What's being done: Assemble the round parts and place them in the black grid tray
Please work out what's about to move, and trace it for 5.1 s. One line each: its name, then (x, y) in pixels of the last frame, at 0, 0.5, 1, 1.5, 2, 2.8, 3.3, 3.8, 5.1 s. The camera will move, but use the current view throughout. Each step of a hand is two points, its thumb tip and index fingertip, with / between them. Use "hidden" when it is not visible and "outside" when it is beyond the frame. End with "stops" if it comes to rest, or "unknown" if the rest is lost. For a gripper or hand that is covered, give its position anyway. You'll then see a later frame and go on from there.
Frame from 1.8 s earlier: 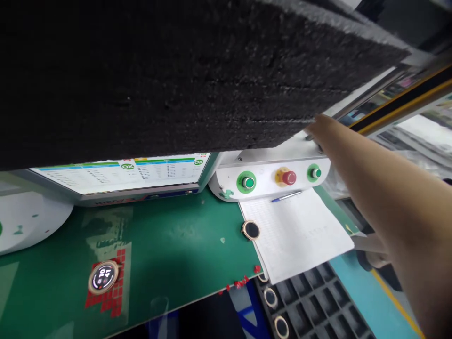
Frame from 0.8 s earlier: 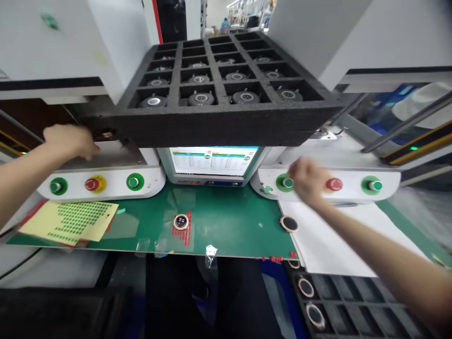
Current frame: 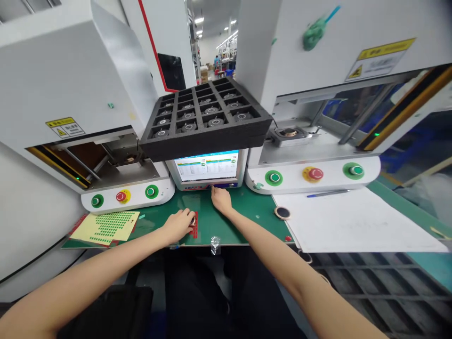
rose-gold smartwatch body with lit display: (192, 221) (196, 197) (194, 228) (199, 252) (206, 289) (214, 301) (215, 294) (195, 272) (200, 277)
clear protective film: (215, 245) (215, 245) (215, 245) (215, 245) (215, 245) (215, 245) (215, 245) (215, 245) (220, 284)
left hand: (191, 229)/(193, 219) (199, 203)/(197, 197) (197, 234)/(198, 225) (193, 248)/(203, 242) (209, 299)/(217, 282) (216, 310)/(226, 293) (218, 304)/(226, 291) (196, 263)/(197, 267) (202, 269)/(211, 267)
right hand: (207, 193)/(211, 191) (214, 214)/(217, 212) (204, 242)/(200, 232) (214, 248)/(211, 248) (216, 288)/(218, 287) (226, 302)/(227, 306) (230, 293)/(228, 299) (225, 242)/(227, 229) (231, 269)/(236, 252)

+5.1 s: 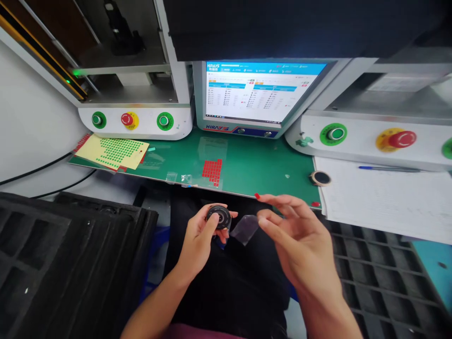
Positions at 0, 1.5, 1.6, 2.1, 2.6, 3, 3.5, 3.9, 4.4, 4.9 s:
rose-gold smartwatch body with lit display: (218, 218) (377, 314) (362, 322) (334, 298) (329, 307) stops
rose-gold smartwatch body with dark display: (321, 178) (321, 178) (321, 178) (321, 178) (321, 178) (321, 178) (312, 172) (276, 242) (260, 252) (260, 260)
left hand: (222, 210)/(227, 210) (279, 255)/(276, 238) (280, 253)/(277, 238) (258, 245)/(255, 238) (245, 240)/(244, 235) (241, 241)/(242, 236) (235, 246)/(239, 244) (285, 248)/(286, 243) (267, 261)/(258, 259) (261, 265)/(263, 264)
right hand: (263, 218)/(276, 203) (368, 299)/(378, 301) (360, 309)/(368, 312) (321, 286)/(331, 288) (405, 334)/outside (403, 257)/(430, 264) (318, 170)/(337, 156) (303, 267)/(293, 206) (289, 261)/(355, 241) (288, 268)/(336, 249)

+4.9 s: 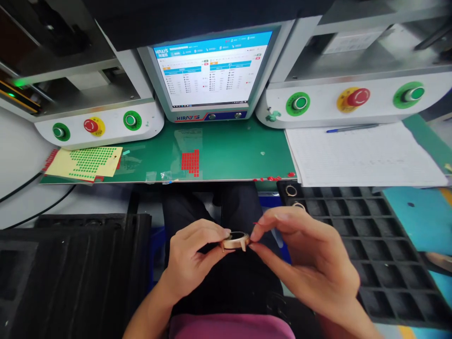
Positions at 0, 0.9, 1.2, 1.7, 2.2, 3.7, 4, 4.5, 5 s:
rose-gold smartwatch body with dark display: (235, 241) (234, 240) (184, 209) (156, 192) (169, 208) (226, 221) (227, 220) (229, 222) (316, 256)
clear protective film: (166, 176) (166, 176) (166, 176) (166, 176) (163, 188) (226, 235) (228, 232) (232, 229) hidden
left hand: (233, 246)/(234, 244) (232, 246)/(229, 243) (182, 215)/(178, 215) (155, 191)/(154, 186) (167, 209)/(167, 196) (212, 214)/(233, 217) (233, 225)/(234, 216) (229, 223)/(231, 225) (283, 243)/(277, 246)
right hand: (257, 243)/(280, 217) (258, 239)/(266, 227) (239, 247)/(237, 233) (225, 231)/(224, 211) (229, 216)/(239, 196) (235, 224)/(256, 204) (233, 224)/(255, 205) (235, 219)/(260, 192) (325, 253)/(345, 244)

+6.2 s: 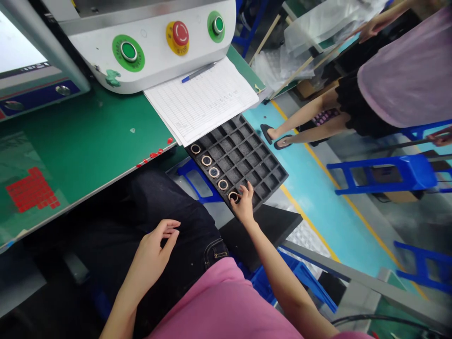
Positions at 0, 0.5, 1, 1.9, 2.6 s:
rose-gold smartwatch body with dark display: (234, 197) (233, 196) (229, 201) (210, 226) (231, 200)
left hand: (177, 229)/(180, 226) (177, 229)/(181, 226) (173, 229)/(178, 226) (206, 263)/(210, 261) (155, 225)/(158, 224)

